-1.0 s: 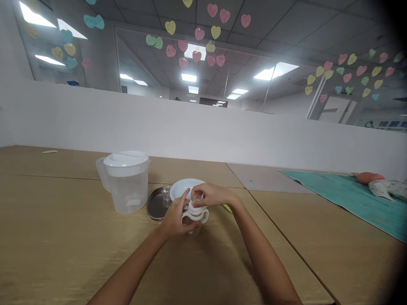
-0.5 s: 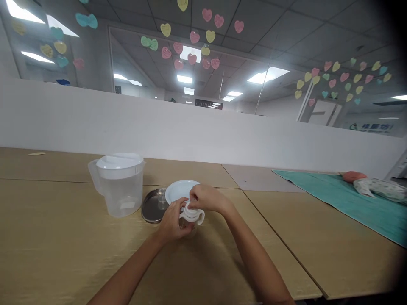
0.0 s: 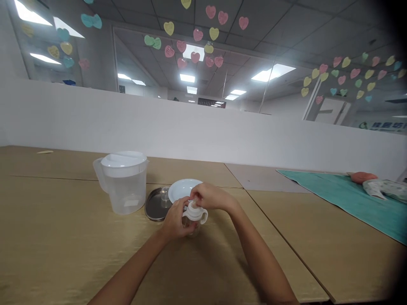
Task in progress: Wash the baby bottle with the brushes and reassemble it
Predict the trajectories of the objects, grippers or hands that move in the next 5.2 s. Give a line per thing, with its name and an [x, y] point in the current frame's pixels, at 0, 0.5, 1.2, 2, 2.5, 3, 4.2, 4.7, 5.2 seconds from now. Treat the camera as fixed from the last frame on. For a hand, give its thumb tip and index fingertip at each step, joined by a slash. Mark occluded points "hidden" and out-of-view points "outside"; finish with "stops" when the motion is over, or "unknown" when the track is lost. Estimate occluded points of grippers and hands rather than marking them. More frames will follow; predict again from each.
clear bottle cap: [165, 197] [165, 197] [165, 197] [164, 197] [163, 197] [176, 189] [196, 202] stops
left hand: [194, 222]/[192, 200] [196, 222]/[191, 204] [195, 224]/[193, 201] [167, 201]/[170, 187] [165, 203]/[164, 196] [177, 196]/[172, 181] [198, 214]/[196, 200] [198, 215]/[192, 209] [198, 219]/[190, 193]
right hand: [198, 203]/[193, 203] [191, 210]/[191, 198] [192, 218]/[197, 205] [189, 213]/[194, 205] [191, 205]/[195, 199] [195, 200]/[190, 176] [202, 216]/[196, 201] [200, 218]/[196, 203] [207, 212]/[197, 189]

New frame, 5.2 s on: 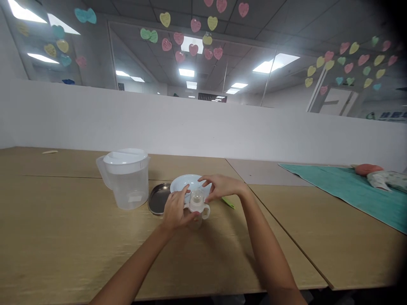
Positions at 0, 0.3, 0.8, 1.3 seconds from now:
left hand: [199, 213]/[191, 187] [200, 214]/[193, 191] [202, 213]/[198, 199] [201, 213]/[196, 199]
right hand: [208, 205]/[198, 184] [208, 199]/[203, 181] [190, 204]/[192, 198] [191, 203]/[193, 195]

